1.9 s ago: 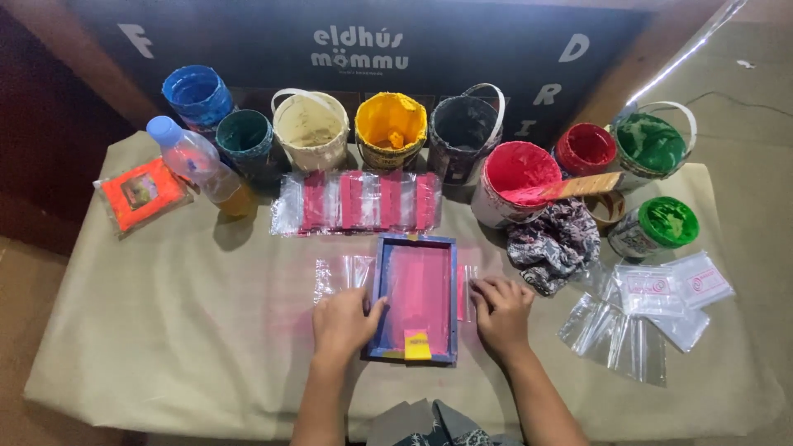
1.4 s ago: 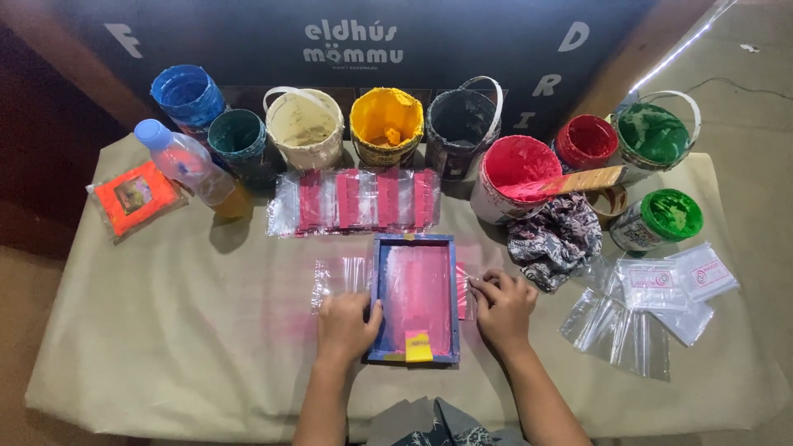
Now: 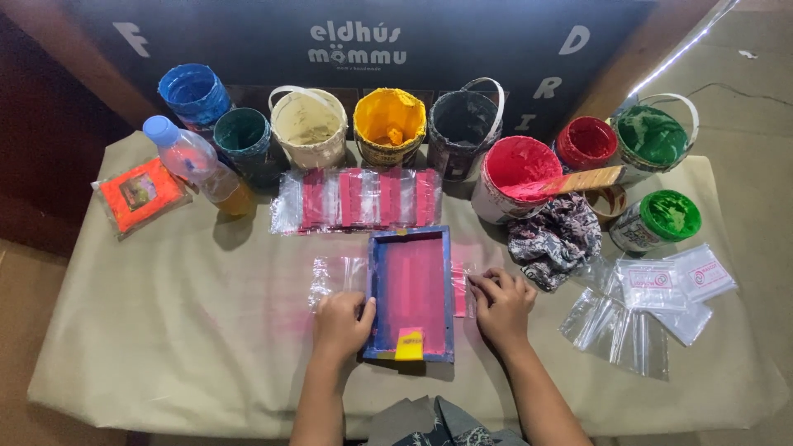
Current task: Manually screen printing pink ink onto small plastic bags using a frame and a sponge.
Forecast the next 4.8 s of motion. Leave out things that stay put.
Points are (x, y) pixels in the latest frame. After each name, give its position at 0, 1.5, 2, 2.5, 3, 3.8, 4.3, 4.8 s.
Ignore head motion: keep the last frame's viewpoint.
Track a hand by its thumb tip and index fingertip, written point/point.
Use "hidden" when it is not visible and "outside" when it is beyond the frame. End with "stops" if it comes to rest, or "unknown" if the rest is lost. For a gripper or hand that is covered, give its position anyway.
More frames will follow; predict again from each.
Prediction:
blue screen printing frame: (410, 295) (375, 295) (374, 295) (371, 296) stops
yellow sponge: (409, 344) (409, 344) (409, 344) (409, 344) (367, 341) (368, 278) (384, 280) (386, 325)
left hand: (374, 301)/(364, 315) (336, 302)/(321, 318) (336, 302)/(323, 316) (327, 295)/(311, 313) (338, 283)/(342, 258) stops
right hand: (474, 289)/(473, 283) (424, 326)/(419, 316) (423, 327)/(419, 316) (418, 330)/(416, 314) (370, 350)/(369, 336) (370, 285)/(367, 276) (395, 285)/(384, 277) (411, 342)/(393, 326)

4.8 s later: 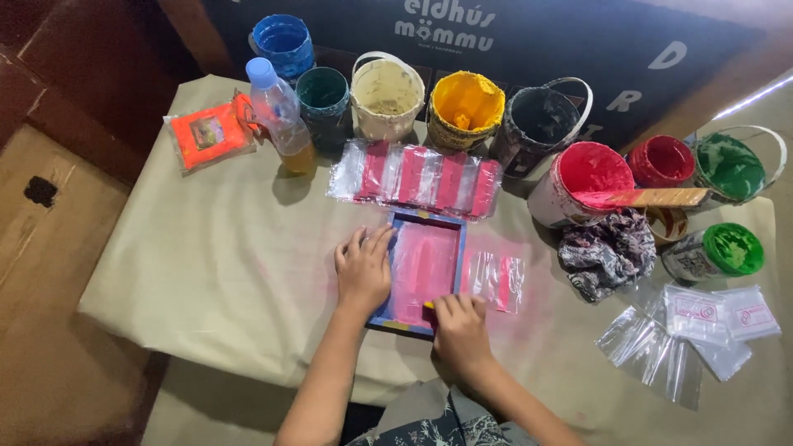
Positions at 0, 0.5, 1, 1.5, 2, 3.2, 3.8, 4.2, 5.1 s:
yellow sponge: (430, 305) (400, 300) (419, 319) (436, 323) (431, 272) (423, 280) (425, 238) (413, 317) (429, 262)
right hand: (450, 326)/(435, 307) (407, 303)/(396, 300) (434, 318)/(416, 319) (440, 325)/(435, 324) (434, 275)/(432, 277) (425, 286)/(420, 277) (431, 242)/(423, 235) (416, 322)/(408, 311) (441, 270)/(426, 260)

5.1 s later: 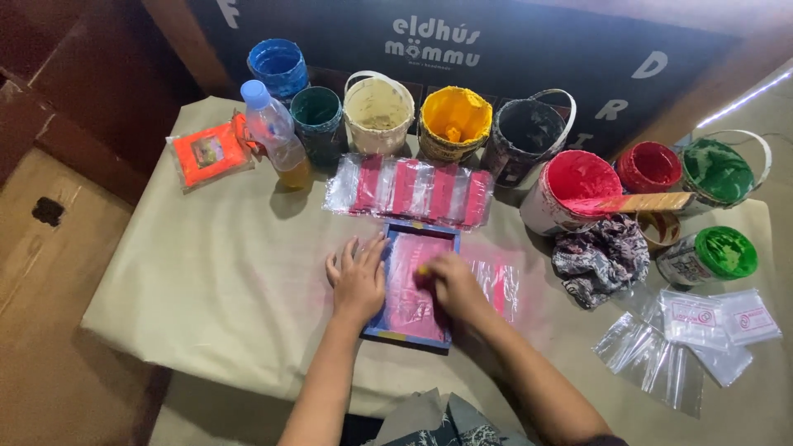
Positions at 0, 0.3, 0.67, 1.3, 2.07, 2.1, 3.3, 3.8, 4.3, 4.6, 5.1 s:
yellow sponge: (423, 270) (416, 270) (419, 286) (405, 325) (414, 321) (413, 325) (438, 237) (425, 322) (416, 271) (416, 277) (434, 249)
right hand: (435, 278)/(420, 268) (416, 279)/(413, 272) (431, 291)/(417, 281) (414, 330)/(402, 320) (426, 329)/(413, 314) (432, 336)/(414, 318) (448, 243)/(441, 239) (444, 341)/(428, 319) (417, 278)/(417, 273) (421, 281)/(414, 272) (440, 254)/(437, 250)

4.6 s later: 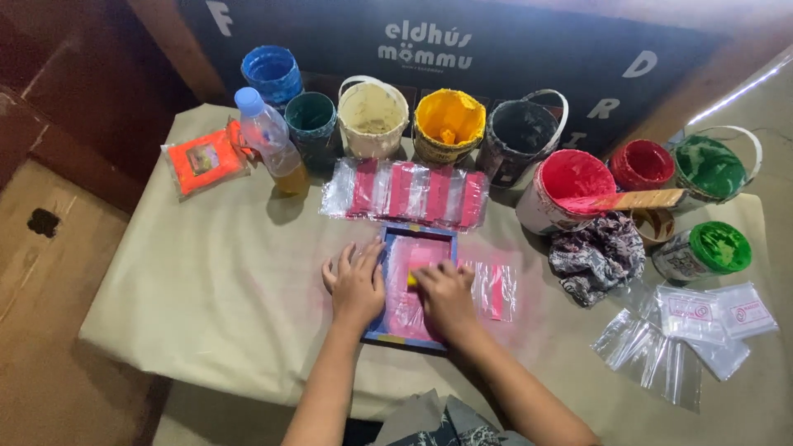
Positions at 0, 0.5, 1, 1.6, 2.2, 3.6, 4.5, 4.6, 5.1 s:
yellow sponge: (413, 280) (430, 252) (419, 312) (414, 314) (406, 284) (426, 258) (414, 310) (414, 325) (417, 266)
right hand: (418, 284)/(411, 276) (435, 257)/(433, 253) (418, 322)/(418, 309) (427, 321)/(415, 312) (412, 292)/(405, 283) (436, 264)/(426, 256) (427, 320)/(414, 307) (429, 332)/(415, 321) (427, 276)/(416, 268)

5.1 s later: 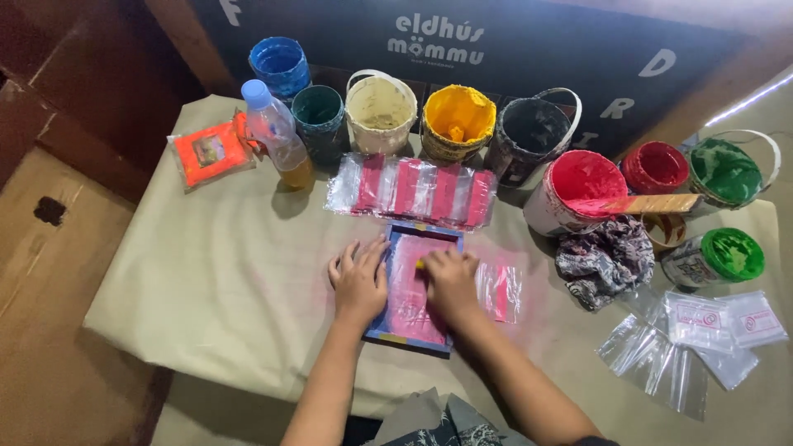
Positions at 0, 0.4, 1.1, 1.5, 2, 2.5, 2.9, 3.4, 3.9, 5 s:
yellow sponge: (421, 264) (418, 274) (415, 278) (399, 303) (439, 244) (431, 296) (422, 277) (427, 246) (409, 326) (428, 243)
right hand: (430, 275)/(419, 266) (430, 285)/(419, 276) (426, 286)/(414, 278) (407, 313)/(395, 302) (450, 252)/(441, 244) (438, 305)/(429, 304) (433, 288)/(422, 280) (433, 253)/(428, 248) (422, 334)/(411, 324) (433, 249)/(430, 242)

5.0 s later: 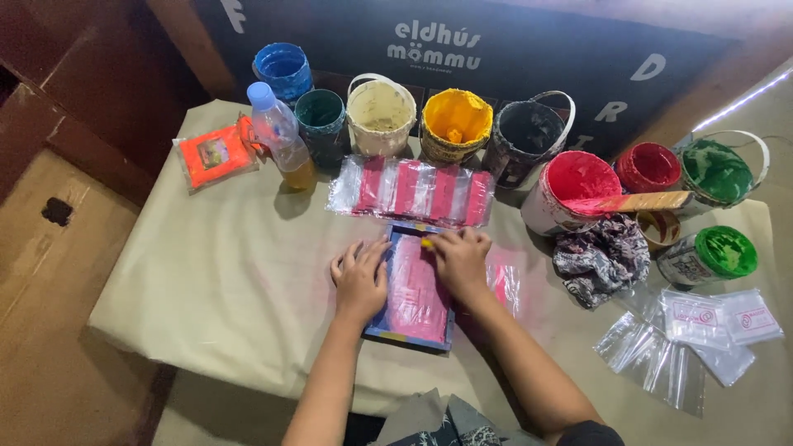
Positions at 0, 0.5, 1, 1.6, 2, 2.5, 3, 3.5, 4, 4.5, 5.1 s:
yellow sponge: (426, 243) (425, 293) (425, 313) (428, 248) (416, 314) (414, 281) (420, 255) (402, 325) (425, 273) (436, 249) (426, 322)
right hand: (431, 248)/(429, 242) (433, 298)/(430, 297) (432, 323)/(425, 309) (433, 256)/(429, 249) (421, 323)/(416, 321) (420, 287)/(413, 282) (425, 260)/(422, 256) (411, 332)/(401, 326) (432, 283)/(424, 276) (439, 254)/(438, 248) (443, 337)/(429, 320)

